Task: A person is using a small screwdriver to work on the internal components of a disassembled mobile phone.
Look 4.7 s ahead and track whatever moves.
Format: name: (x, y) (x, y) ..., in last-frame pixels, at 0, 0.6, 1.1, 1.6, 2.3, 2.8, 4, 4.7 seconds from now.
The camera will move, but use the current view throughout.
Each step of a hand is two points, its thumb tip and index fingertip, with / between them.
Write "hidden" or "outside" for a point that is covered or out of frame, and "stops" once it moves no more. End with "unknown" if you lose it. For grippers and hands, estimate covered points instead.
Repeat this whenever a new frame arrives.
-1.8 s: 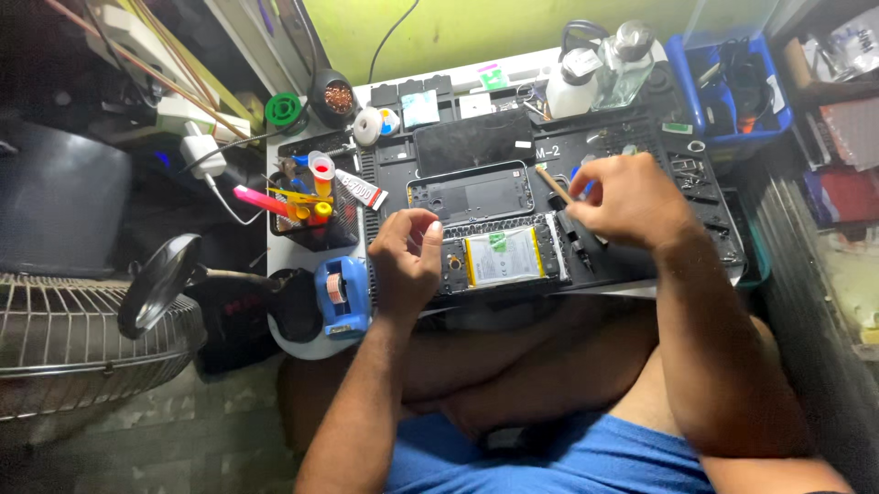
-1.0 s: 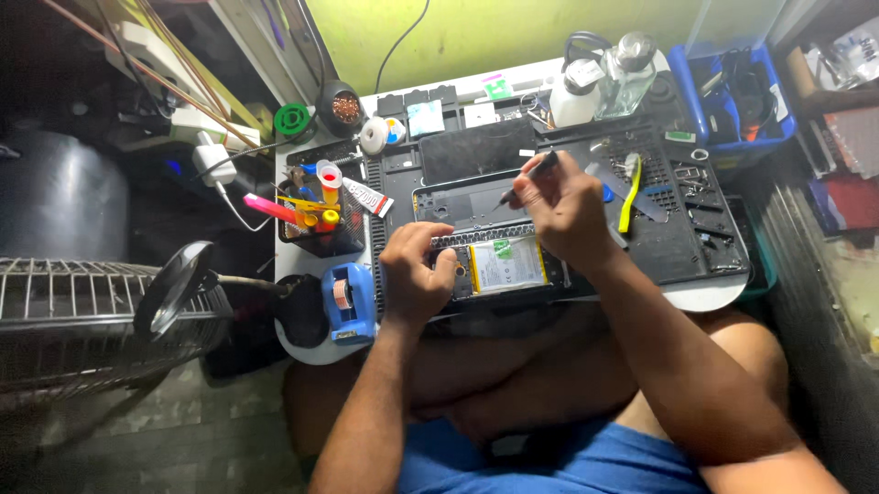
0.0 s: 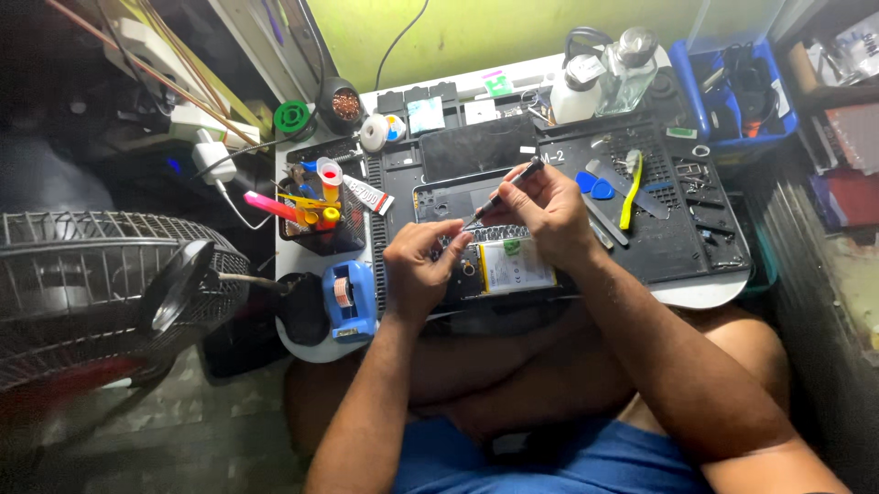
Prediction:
small black precision screwdriver: (505, 192) (502, 201) (504, 203) (500, 207) (503, 200) (504, 201) (489, 199) (494, 214)
left hand: (470, 234)/(463, 221) (471, 238)/(464, 237) (470, 236)/(465, 235) (473, 238)/(466, 234) (469, 236)/(463, 235) (459, 249)/(456, 245) (476, 278)/(461, 260) (475, 273)/(458, 260)
right hand: (497, 182)/(499, 181) (485, 207)/(495, 196) (487, 210)/(494, 195) (484, 213)/(491, 198) (483, 211)/(490, 195) (490, 210)/(499, 189) (473, 211)/(480, 184) (477, 225)/(492, 197)

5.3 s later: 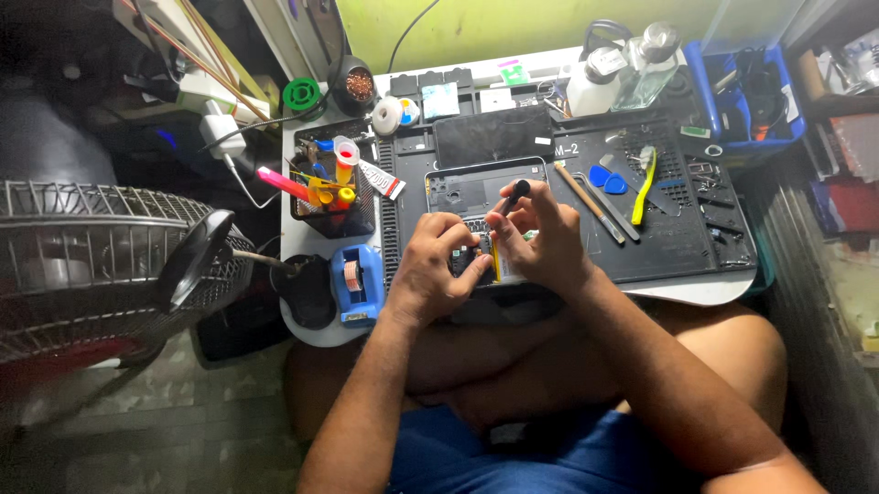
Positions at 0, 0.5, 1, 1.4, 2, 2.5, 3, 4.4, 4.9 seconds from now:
small black precision screwdriver: (507, 209) (492, 209) (488, 206) (487, 208) (488, 208) (548, 179) (539, 176) (522, 206) (520, 208)
left hand: (489, 258)/(472, 249) (492, 255)/(472, 247) (489, 252)/(470, 248) (486, 249)/(471, 248) (486, 250)/(474, 249) (480, 246)/(476, 243) (478, 245)/(474, 228) (472, 234)/(472, 231) (470, 233)/(471, 230)
right hand: (490, 221)/(502, 195) (484, 222)/(471, 185) (480, 212)/(480, 186) (481, 220)/(465, 193) (485, 219)/(476, 193) (530, 179)/(563, 135) (519, 178)/(550, 139) (502, 216)/(526, 165) (501, 217)/(524, 169)

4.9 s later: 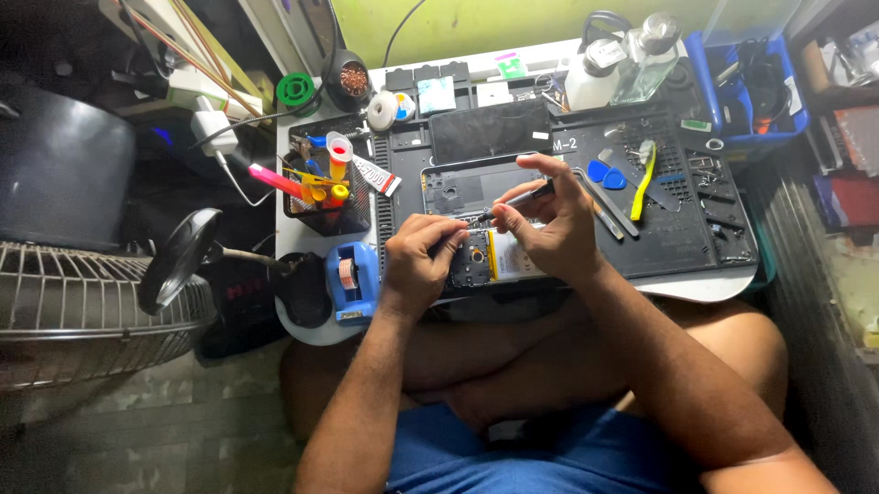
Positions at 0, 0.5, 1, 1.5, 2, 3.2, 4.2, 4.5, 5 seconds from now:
small black precision screwdriver: (516, 203) (516, 205) (530, 198) (522, 236) (511, 253) hidden (515, 221) stops
left hand: (466, 229)/(466, 226) (466, 231)/(466, 226) (472, 237)/(472, 227) (482, 252)/(485, 242) (484, 246)/(483, 240) (480, 250)/(478, 245) (482, 249)/(474, 244) (481, 248)/(475, 245) (479, 252)/(475, 238)
right hand: (497, 213)/(520, 163) (493, 214)/(515, 163) (509, 204)/(541, 149) (509, 248)/(505, 197) (496, 263)/(481, 225) (482, 270)/(480, 249) (501, 222)/(507, 199) stops

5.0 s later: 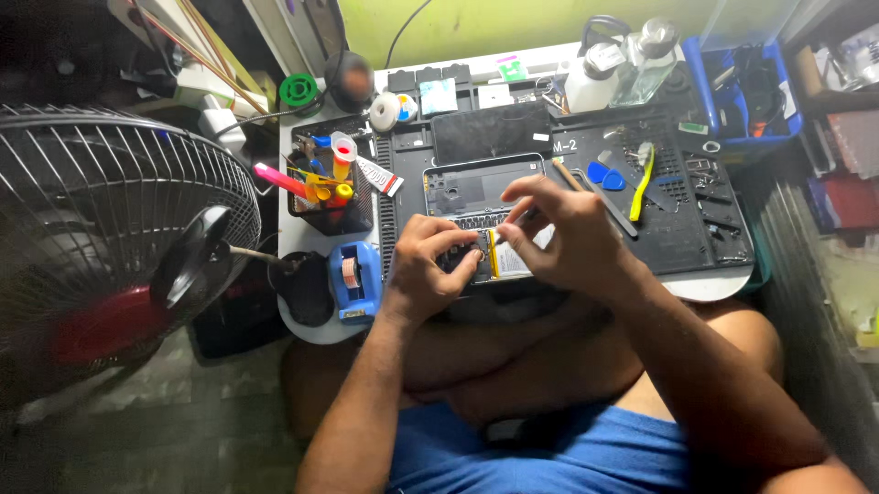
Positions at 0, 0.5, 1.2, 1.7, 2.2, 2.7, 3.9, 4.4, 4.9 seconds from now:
small black precision screwdriver: (518, 224) (499, 230) (490, 229) (489, 227) (539, 162) (545, 180) (523, 201) stops
left hand: (480, 252)/(476, 238) (480, 251)/(472, 240) (456, 250)/(464, 241) (458, 249)/(464, 241) (456, 248)/(464, 239) (457, 247)/(465, 239) (466, 229)/(469, 227) stops
right hand: (505, 229)/(502, 200) (486, 234)/(479, 210) (484, 240)/(479, 219) (485, 235)/(485, 216) (520, 166)/(538, 124) (523, 179)/(544, 147) (505, 204)/(523, 163) (504, 207)/(520, 167) (504, 208)/(518, 168)

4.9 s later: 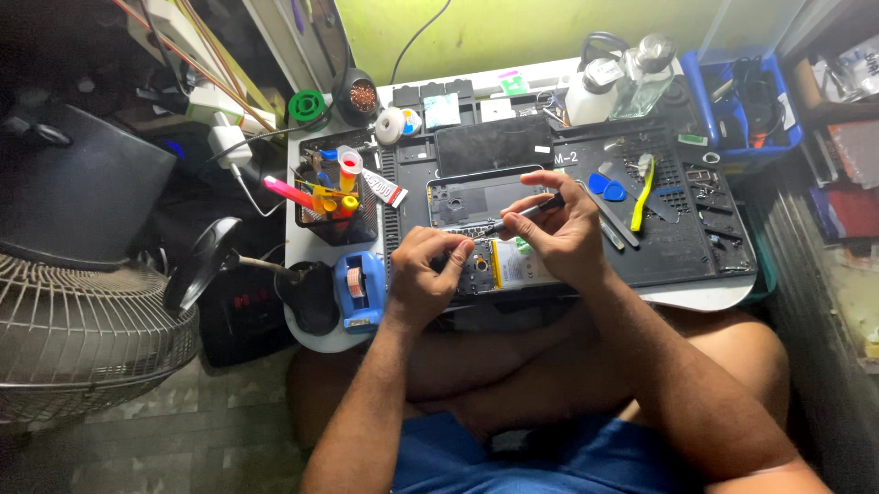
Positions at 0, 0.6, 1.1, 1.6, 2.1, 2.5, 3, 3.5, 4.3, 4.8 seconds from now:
small black precision screwdriver: (525, 214) (503, 215) (468, 216) (453, 220) (455, 220) (452, 215) (459, 209) (536, 190) stops
left hand: (471, 239)/(471, 243) (427, 241)/(438, 215) (426, 246)/(441, 224) (434, 245)/(444, 224) (449, 250)/(445, 225) (451, 252)/(445, 232) (451, 250)/(445, 233) (496, 307)/(478, 227) (486, 252)/(471, 215) (494, 213)/(489, 208)
right hand: (506, 220)/(519, 181) (485, 222)/(496, 160) (456, 228)/(443, 180) (456, 234)/(430, 196) (445, 234)/(430, 195) (443, 225)/(454, 208) (462, 223)/(450, 193) (519, 192)/(537, 156) (518, 184)/(541, 157) (523, 184)/(548, 155)

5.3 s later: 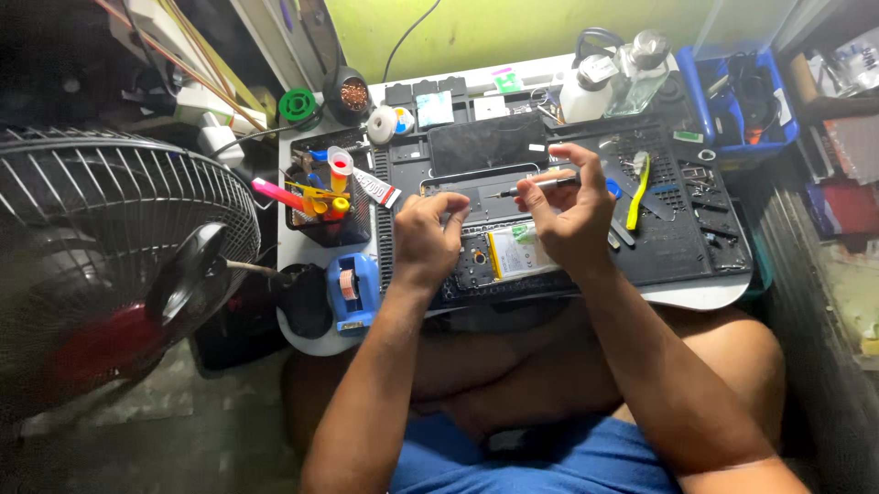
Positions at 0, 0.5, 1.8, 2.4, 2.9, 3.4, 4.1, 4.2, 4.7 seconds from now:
small black precision screwdriver: (537, 187) (527, 200) (530, 203) (532, 201) (541, 196) (490, 253) hidden hidden hidden
left hand: (466, 205)/(469, 204) (472, 217)/(474, 214) (478, 218)/(478, 219) (479, 220)/(479, 218) (460, 214)/(464, 185) (459, 236)/(455, 217) (456, 235)/(456, 220) stops
right hand: (521, 184)/(550, 152) (504, 201)/(534, 163) (509, 207)/(532, 165) (510, 206)/(539, 160) (516, 200)/(565, 143) (476, 265)/(465, 215) (460, 276)/(444, 239) (460, 279)/(427, 231) (454, 285)/(423, 250)

